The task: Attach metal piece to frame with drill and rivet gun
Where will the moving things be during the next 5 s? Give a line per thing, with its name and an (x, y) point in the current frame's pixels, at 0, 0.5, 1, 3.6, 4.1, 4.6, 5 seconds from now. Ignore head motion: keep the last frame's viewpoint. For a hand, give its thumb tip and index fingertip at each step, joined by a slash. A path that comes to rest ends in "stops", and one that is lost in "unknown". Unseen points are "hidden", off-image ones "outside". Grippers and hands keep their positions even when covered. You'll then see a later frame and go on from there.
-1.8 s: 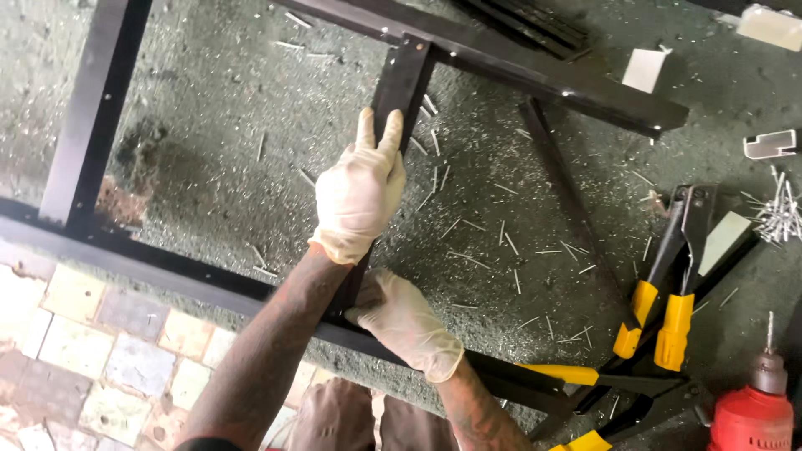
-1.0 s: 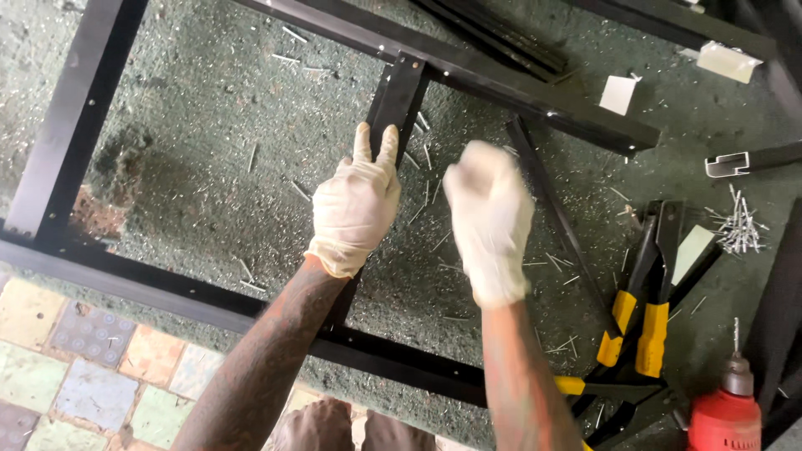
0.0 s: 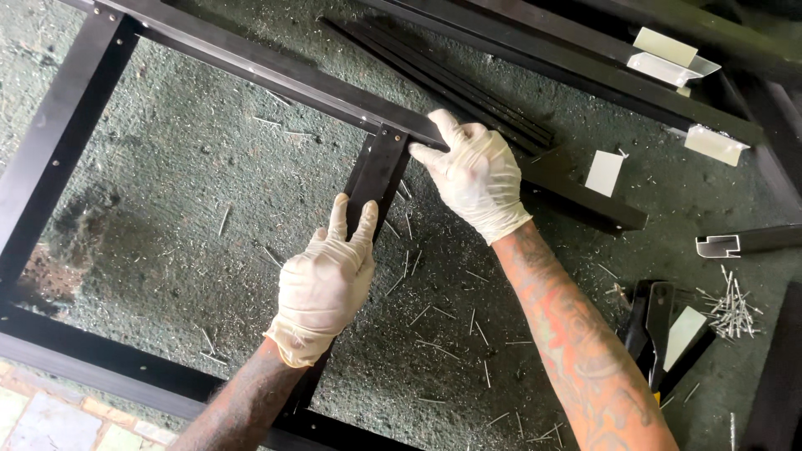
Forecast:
red electric drill: (733, 432) (733, 432) (733, 432) outside (786, 429) (586, 223) (572, 220)
narrow black metal strip: (382, 223) (383, 223) (385, 223) (338, 315) (336, 324) (391, 202) (395, 199)
left hand: (357, 250)/(380, 202) (358, 248)/(377, 204) (365, 247)/(379, 206) (372, 217)/(379, 194) (373, 216)/(383, 185) stops
right hand: (421, 160)/(416, 120) (437, 166)/(439, 159) (408, 150)/(410, 158) outside outside/(750, 434) (582, 252)/(562, 229) (570, 246)/(548, 227)

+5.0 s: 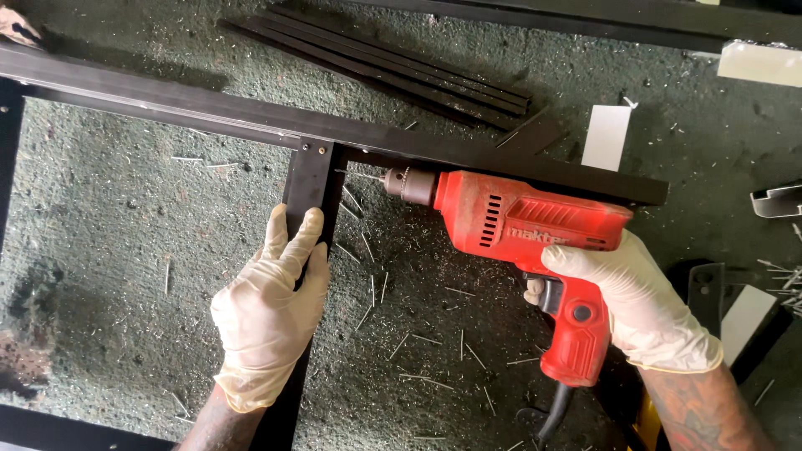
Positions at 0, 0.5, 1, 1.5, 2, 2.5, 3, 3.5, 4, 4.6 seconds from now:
narrow black metal strip: (331, 225) (330, 224) (326, 227) (300, 367) stops
right hand: (550, 252)/(529, 223) (548, 254)/(528, 222) (542, 252)/(523, 226) (532, 250)/(527, 228) (526, 250)/(527, 229) (527, 246)/(525, 226) (527, 247)/(528, 227) (529, 250)/(532, 231) (524, 256)/(527, 232) (521, 261)/(524, 233)

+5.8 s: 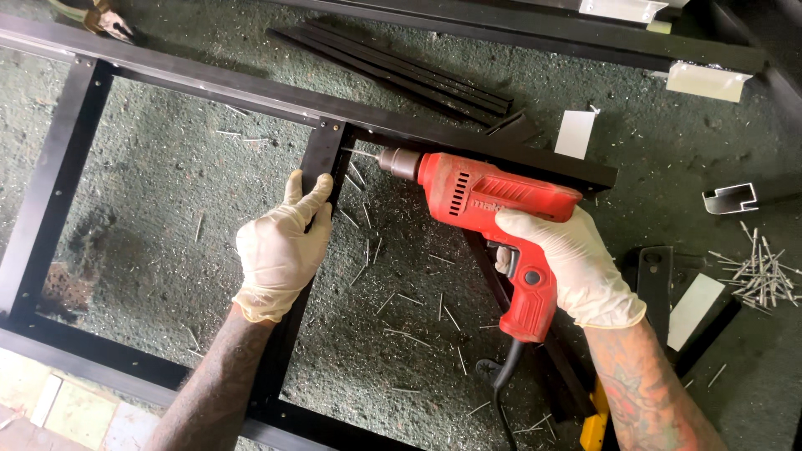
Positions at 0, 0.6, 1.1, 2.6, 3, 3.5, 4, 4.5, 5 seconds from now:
red electric drill: (500, 204) (499, 204) (498, 204) (499, 205) (500, 206) (504, 208) (515, 210) (604, 226) (679, 325)
narrow black metal strip: (298, 307) (298, 306) (298, 305) (300, 307) (300, 308) (302, 309) (294, 331) (297, 330) (302, 312)
right hand: (493, 218)/(504, 208) (492, 218)/(505, 204) (493, 219)/(504, 205) (491, 219)/(502, 206) (493, 223)/(503, 210) (493, 222)/(501, 210) (506, 221)/(512, 216) (624, 242)/(593, 225) unknown

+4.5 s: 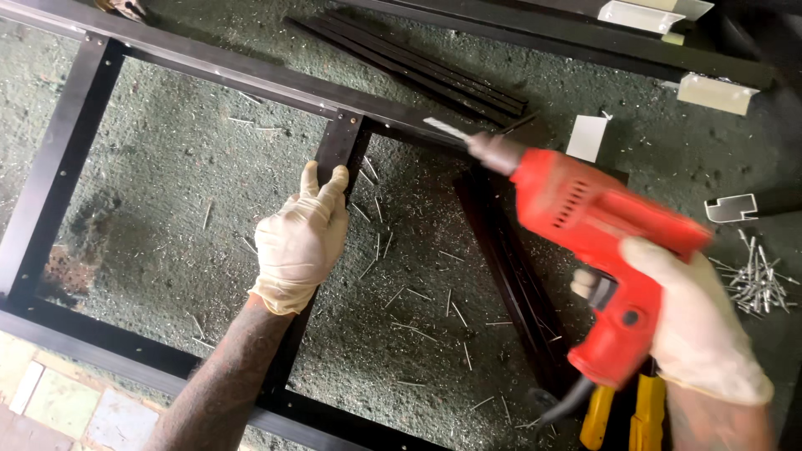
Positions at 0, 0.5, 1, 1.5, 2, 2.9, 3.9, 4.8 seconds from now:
red electric drill: (608, 228) (674, 327) (737, 419) (764, 417) (761, 426) stops
yellow-handled rivet gun: (633, 382) (633, 382) (633, 382) (633, 382) (637, 356) outside (424, 411) (221, 427)
narrow black metal strip: (303, 319) (308, 301) (313, 285) (320, 268) (337, 218) stops
small silver rivet: hidden hidden hidden hidden hidden hidden (387, 284) (234, 323)
left hand: (336, 196)/(345, 170) (338, 196)/(344, 166) (339, 195)/(335, 167) (345, 188)/(335, 151) (353, 216)/(357, 239) (709, 251)/(692, 240) (368, 283)/(405, 279) (238, 304)/(250, 265)

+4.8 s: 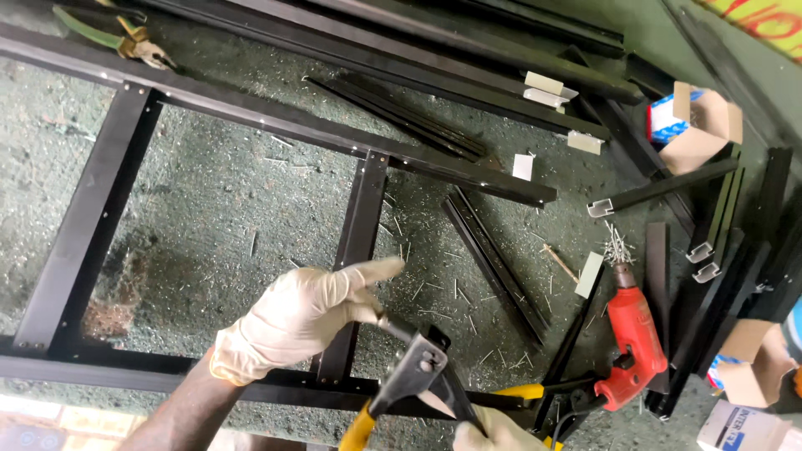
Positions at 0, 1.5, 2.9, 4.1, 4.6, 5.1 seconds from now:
yellow-handled rivet gun: (407, 382) (448, 278) (419, 257) (429, 240) (415, 241) (429, 240)
narrow black metal strip: (370, 251) (379, 207) stops
small silver rivet: (377, 321) (436, 205) (409, 184) hidden hidden hidden
left hand: (368, 310)/(390, 278) (351, 274)/(377, 226) (363, 277)/(381, 228) (354, 269)/(373, 216) (370, 258)/(376, 211) (358, 262)/(372, 214)

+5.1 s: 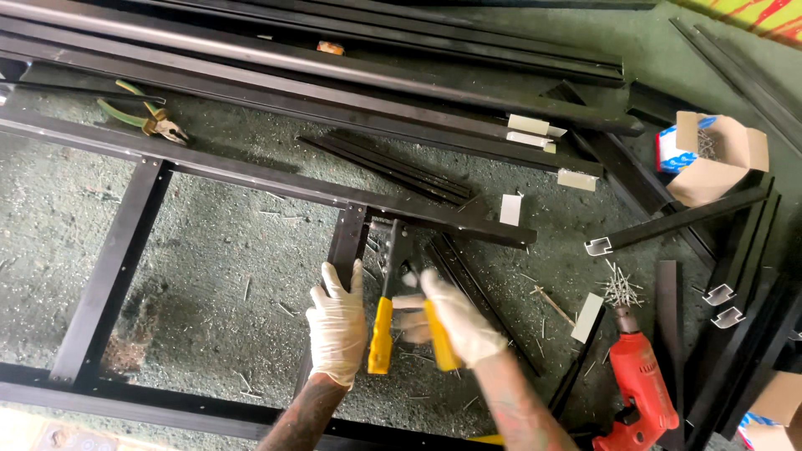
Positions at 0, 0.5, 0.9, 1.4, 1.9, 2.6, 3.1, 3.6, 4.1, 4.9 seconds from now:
yellow-handled rivet gun: (399, 288) (377, 291) (366, 286) (402, 282) (371, 283) (385, 291) (371, 289) (390, 288) (380, 290) (429, 388)
narrow black metal strip: (361, 251) (359, 250) (358, 250) (361, 247) (357, 250) (359, 251) (356, 252) (355, 253) (356, 254) (346, 318)
left hand: (341, 306)/(354, 260) (353, 304)/(353, 264) (344, 305)/(339, 279) (350, 307)/(355, 259) (333, 294)/(331, 266) (343, 301)/(355, 260) (344, 299)/(343, 266) (338, 306)/(353, 262) (342, 316)/(355, 266) (393, 420)/(396, 372)
right hand: (422, 272)/(402, 294) (385, 277)/(356, 303) (353, 261)/(351, 284) (437, 268)/(428, 293) (369, 259)/(361, 286) (407, 276)/(364, 303) (362, 267)/(356, 296) (439, 284)/(414, 276) (386, 271)/(362, 297) (421, 431)/(384, 400)

